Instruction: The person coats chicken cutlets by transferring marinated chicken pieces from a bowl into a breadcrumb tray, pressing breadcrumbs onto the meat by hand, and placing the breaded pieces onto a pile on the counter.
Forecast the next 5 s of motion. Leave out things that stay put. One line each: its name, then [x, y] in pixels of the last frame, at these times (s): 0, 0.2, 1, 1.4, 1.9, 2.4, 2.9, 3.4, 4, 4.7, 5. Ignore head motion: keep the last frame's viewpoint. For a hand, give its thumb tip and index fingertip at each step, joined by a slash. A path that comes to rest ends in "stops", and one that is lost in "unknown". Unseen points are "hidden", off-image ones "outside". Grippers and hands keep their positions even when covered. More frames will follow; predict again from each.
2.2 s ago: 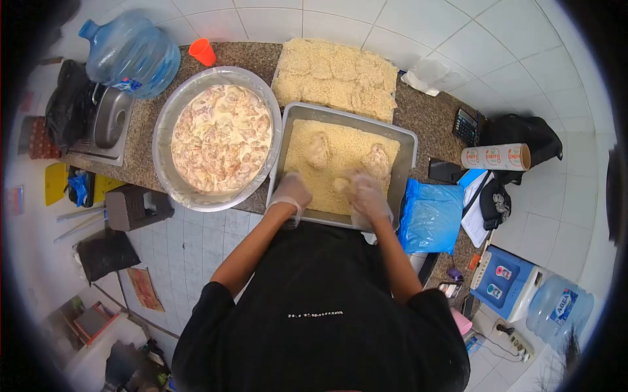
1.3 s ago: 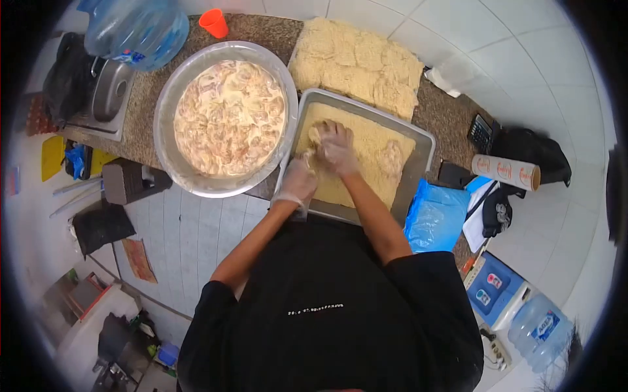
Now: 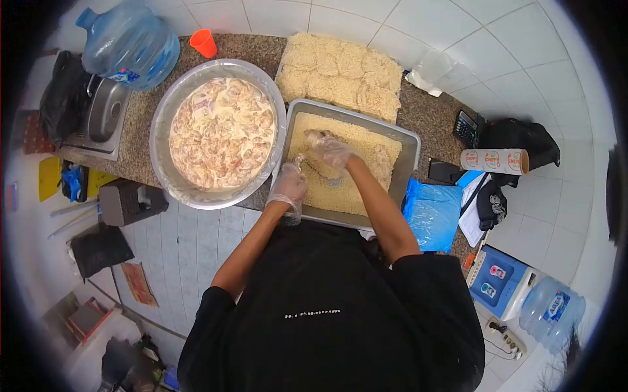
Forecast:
chicken cutlet: [319, 142] [327, 156] [325, 99] [295, 65] [295, 63] hidden hidden hidden hidden hidden hidden
chicken cutlet: [381, 161] [381, 161] [381, 161] [381, 161] [381, 161] [381, 161] [381, 161] [381, 161] [347, 154] [329, 180] [341, 158]
left hand: [301, 179]/[297, 160] [301, 179]/[299, 159] [302, 179]/[303, 160] [301, 182]/[303, 161] [302, 179]/[304, 157] [324, 161]/[315, 138] [352, 218]/[345, 211] [322, 197]/[315, 182] [322, 161]/[321, 145] [306, 161]/[306, 146] [309, 166]/[308, 158]
right hand: [311, 151]/[307, 141] [333, 164]/[326, 157] [344, 109]/[340, 89] [299, 61]/[300, 61] [287, 77]/[289, 51] [346, 189]/[352, 180] [363, 167]/[356, 161] [355, 205]/[357, 204] [332, 166]/[346, 149] [331, 181]/[328, 167] [341, 190]/[339, 168]

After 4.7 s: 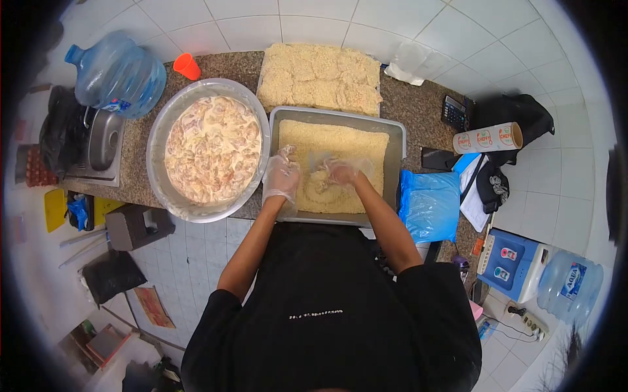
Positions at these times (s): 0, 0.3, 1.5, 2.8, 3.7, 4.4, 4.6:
chicken cutlet: [322, 182] [328, 158] [321, 163] [312, 79] [306, 67] hidden hidden
left hand: [292, 165]/[291, 151] [297, 170]/[295, 162] [292, 175]/[290, 163] [293, 176]/[297, 164] [304, 158]/[300, 143] [328, 171]/[318, 164] [336, 164]/[334, 152]
right hand: [323, 183]/[318, 169] [331, 189]/[325, 168] [311, 165]/[311, 144] [326, 83]/[314, 65] [307, 102]/[310, 83] [363, 174]/[365, 171] [356, 166]/[355, 159]

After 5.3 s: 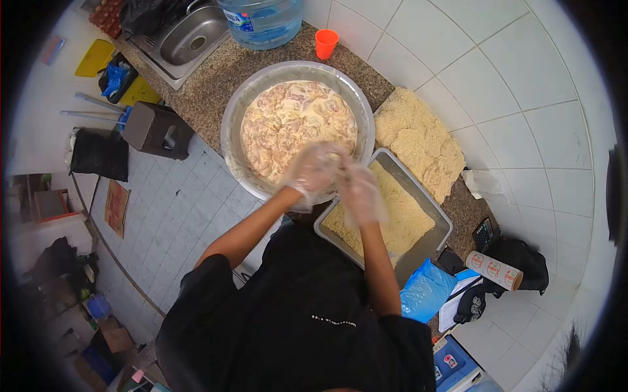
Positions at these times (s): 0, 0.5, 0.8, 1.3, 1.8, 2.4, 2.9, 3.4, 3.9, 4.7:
chicken cutlet: hidden hidden hidden [268, 135] [311, 128] [386, 215] [385, 212] [383, 213] [382, 205] [382, 205]
chicken cutlet: hidden hidden hidden [326, 138] [342, 137] [397, 222] [397, 223] [393, 226] [395, 228] [399, 229]
left hand: [338, 163]/[342, 154] [276, 147]/[278, 144] [272, 136]/[267, 132] [271, 136]/[265, 129] [312, 137]/[299, 120] [398, 213]/[399, 195] [364, 241]/[359, 237] [385, 214]/[391, 203] [382, 205]/[385, 193] [366, 244]/[361, 239]
right hand: [344, 174]/[345, 164] [318, 131]/[322, 129] [304, 155]/[306, 154] [318, 140]/[324, 132] [349, 145]/[356, 132] [410, 213]/[413, 208] [386, 252]/[385, 254] [391, 227]/[396, 216] [396, 231]/[400, 214] [375, 256]/[374, 250]

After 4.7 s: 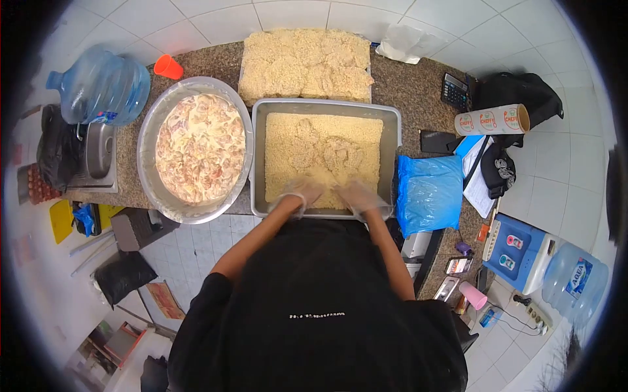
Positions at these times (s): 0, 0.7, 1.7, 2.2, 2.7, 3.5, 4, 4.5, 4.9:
chicken cutlet: [306, 145] [291, 145] [283, 143] [303, 149] [305, 141] [290, 142] [299, 150] [306, 131] [315, 66]
left hand: [316, 193]/[312, 190] [277, 159]/[268, 144] [282, 188]/[280, 171] [279, 182]/[276, 163] [310, 184]/[305, 170] [278, 171]/[275, 154] [281, 178]/[273, 164] stops
right hand: [340, 195]/[338, 190] [287, 148]/[285, 132] [276, 150]/[283, 141] [304, 159]/[301, 146] [323, 193]/[322, 187] [282, 153]/[278, 133] [306, 156]/[303, 140] [322, 128]/[311, 114] [325, 67]/[320, 63]

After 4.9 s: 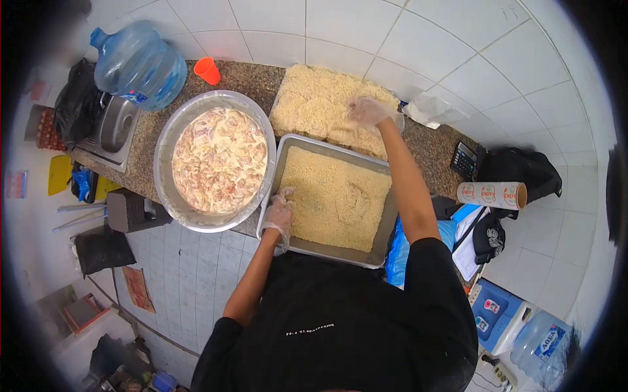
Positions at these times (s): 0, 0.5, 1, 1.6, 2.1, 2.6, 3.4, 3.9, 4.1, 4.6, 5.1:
chicken cutlet: [352, 204] [352, 204] [352, 204] [339, 198] [331, 205] [331, 193] [319, 182] [328, 191] [325, 194] [344, 205] [390, 140]
left hand: [289, 206]/[288, 194] [298, 195]/[298, 180] [300, 218]/[302, 192] [317, 206]/[319, 189] [303, 202]/[304, 188] [302, 223]/[299, 219] [288, 213]/[291, 198] [298, 207]/[302, 195] [300, 208]/[303, 196] [296, 206]/[300, 194] [301, 208]/[305, 196]
right hand: [354, 116]/[351, 112] [331, 131]/[332, 108] [325, 229]/[326, 226] [338, 192]/[345, 187] [330, 214]/[329, 197] [344, 232]/[350, 223] [308, 185]/[309, 172] [337, 193]/[345, 184] [331, 204]/[334, 191] [360, 212]/[353, 197] [403, 154]/[399, 131]

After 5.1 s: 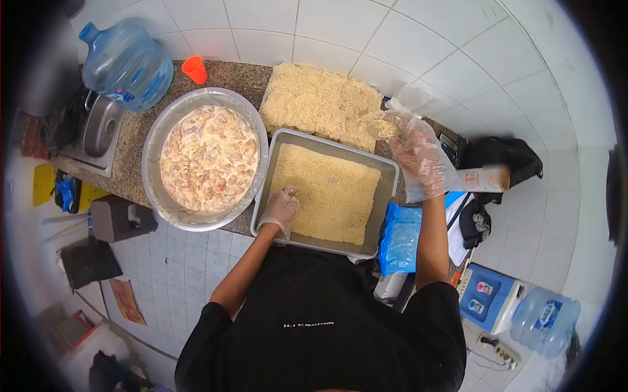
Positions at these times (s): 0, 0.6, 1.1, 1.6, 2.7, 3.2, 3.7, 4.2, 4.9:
chicken cutlet: [383, 126] [358, 110] [365, 105] hidden hidden hidden hidden hidden hidden
chicken cutlet: hidden hidden hidden hidden [211, 127] [260, 158] [346, 200] [370, 210] [342, 188]
chicken cutlet: hidden hidden hidden hidden hidden [178, 152] [199, 150] [202, 153] [317, 189]
left hand: [294, 202]/[297, 190] [291, 198]/[288, 189] [306, 166]/[304, 150] [321, 218]/[311, 201] [189, 162]/[189, 158] [185, 158]/[177, 149] [201, 159]/[198, 157] [210, 162]/[199, 150] [297, 201]/[293, 193]
right hand: [395, 139]/[391, 118] [362, 116]/[362, 105] [337, 131]/[339, 119] [333, 212]/[341, 220] [205, 132]/[209, 124] [261, 166]/[264, 148] [349, 209]/[355, 196] [372, 220]/[376, 206] [350, 205]/[351, 203]

